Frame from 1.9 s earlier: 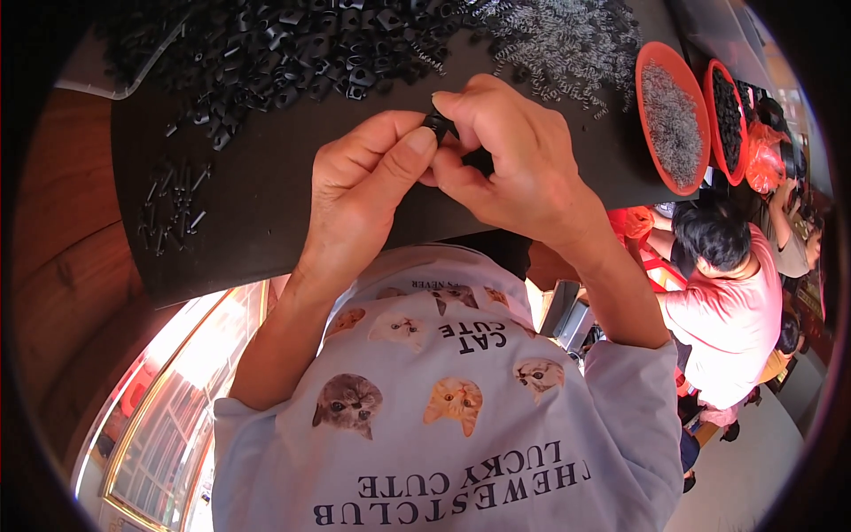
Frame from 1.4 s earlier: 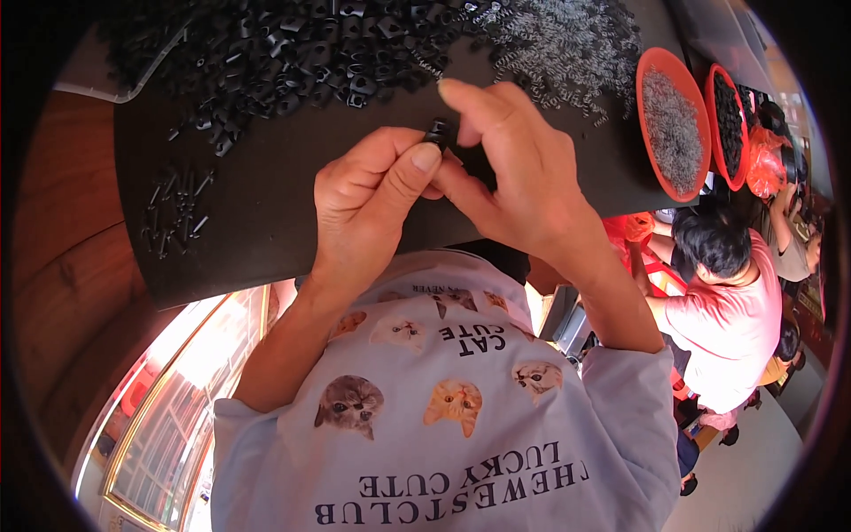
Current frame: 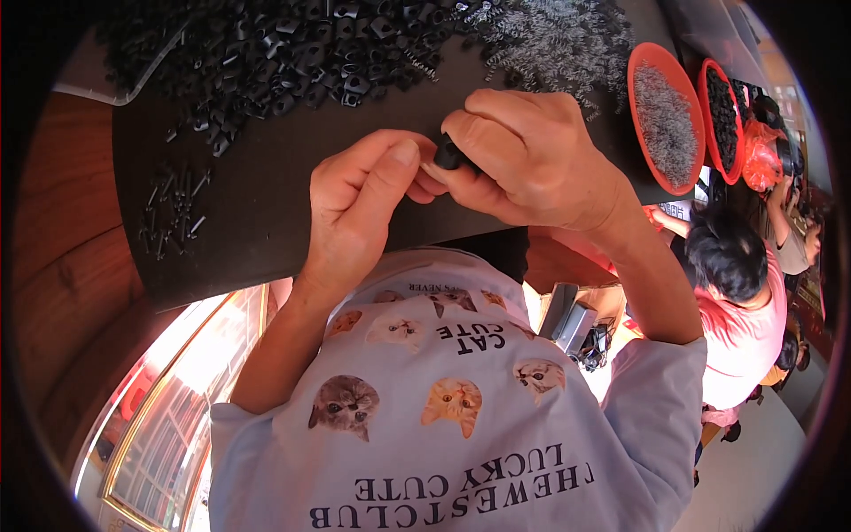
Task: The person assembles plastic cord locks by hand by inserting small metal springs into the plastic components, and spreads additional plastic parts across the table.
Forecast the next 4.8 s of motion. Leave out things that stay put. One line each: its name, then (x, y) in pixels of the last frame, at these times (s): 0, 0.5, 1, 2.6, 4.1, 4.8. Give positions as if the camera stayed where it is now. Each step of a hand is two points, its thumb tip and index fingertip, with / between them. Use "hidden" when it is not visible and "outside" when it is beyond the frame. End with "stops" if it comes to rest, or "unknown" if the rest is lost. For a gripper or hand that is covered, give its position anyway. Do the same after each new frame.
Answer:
black plastic cord lock: (448, 153) (432, 137) (446, 143) hidden hidden hidden
left hand: (405, 143)/(436, 151) (420, 147)/(446, 150) (398, 139)/(430, 142) (439, 160)/(448, 172) (408, 137)/(430, 157) (406, 138)/(422, 165)
right hand: (442, 167)/(475, 147) (437, 166)/(434, 106) (441, 163)/(455, 122) (506, 27)/(504, 22) (435, 159)/(425, 127) (501, 63)/(495, 49)

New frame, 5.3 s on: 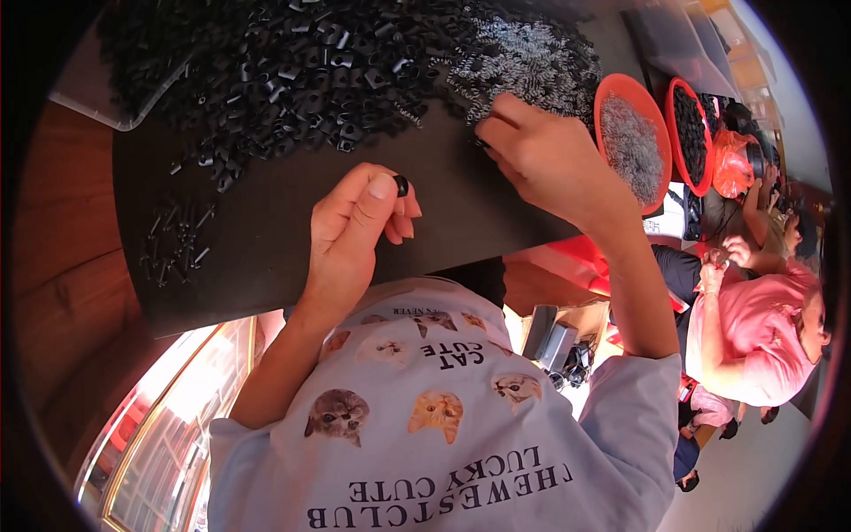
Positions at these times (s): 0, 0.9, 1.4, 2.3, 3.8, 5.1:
black cord lock housing: (399, 186) (386, 158) (387, 171) (415, 173) stops
small metal coil spring: hidden (421, 146) (391, 164) (419, 170) (420, 176) (418, 177)
left hand: (381, 177)/(408, 203) (359, 147)/(399, 173) (374, 172)/(405, 194) (409, 179)/(420, 199) stops
right hand: (510, 151)/(502, 141) (425, 127)/(420, 136) (396, 152)/(394, 154) (441, 92)/(442, 88) (469, 121)/(458, 113) (491, 122)/(483, 114)

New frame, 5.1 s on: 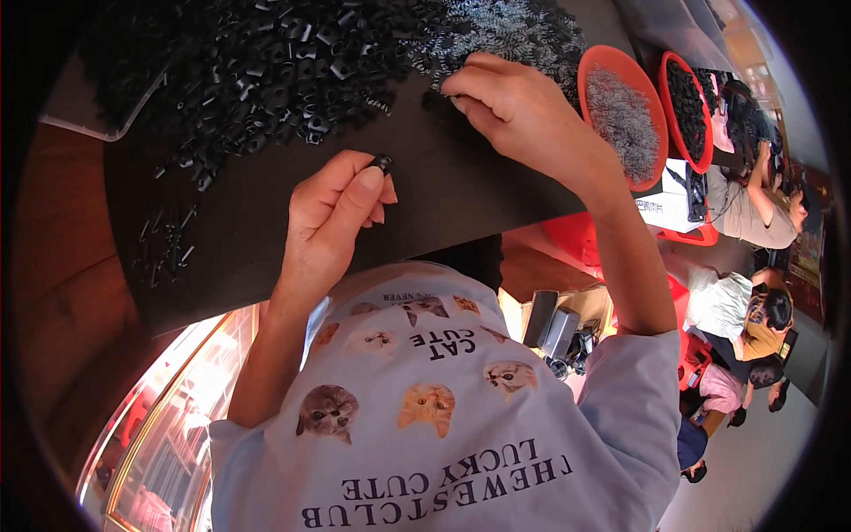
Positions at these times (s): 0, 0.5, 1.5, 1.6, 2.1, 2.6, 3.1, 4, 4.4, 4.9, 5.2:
black cord lock housing: (382, 164) (381, 164) (379, 162) (381, 161) (382, 162) (388, 163) (386, 159) (383, 149) (412, 153) outside hidden
black cord lock plunger: (433, 101) (433, 107) (412, 132) (407, 141) (402, 150) (396, 153) (393, 153) (385, 142) (414, 147) outside hidden
left hand: (374, 169)/(390, 185) (372, 169)/(389, 185) (372, 167)/(388, 181) (370, 167)/(388, 181) (369, 166)/(389, 181) (379, 165)/(398, 179) (384, 164)/(402, 171) (367, 155)/(393, 170) (362, 164)/(393, 169) (379, 177)/(397, 189) (385, 183)/(400, 194)
right hand: (464, 100)/(456, 92) (438, 106)/(439, 98) (411, 143)/(416, 128) (405, 152)/(407, 136) (418, 143)/(402, 134) (407, 149)/(406, 147) (412, 150)/(413, 156) (388, 176)/(413, 148) (409, 169)/(445, 153) outside unknown

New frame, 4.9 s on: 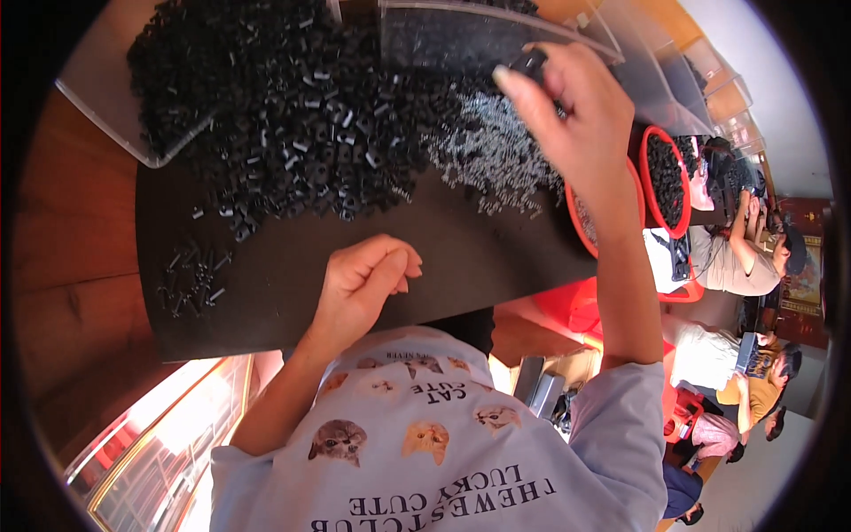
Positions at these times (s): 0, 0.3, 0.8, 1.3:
small black plastic cord lock part: hidden hidden (439, 144) (437, 189)
left hand: (403, 255)/(415, 265) (406, 259)/(417, 269) (413, 256)/(423, 266) (407, 244)/(418, 242)
right hand: (501, 82)/(538, 66) (567, 7)/outside (443, 154)/(445, 142) (434, 197)/(444, 189)

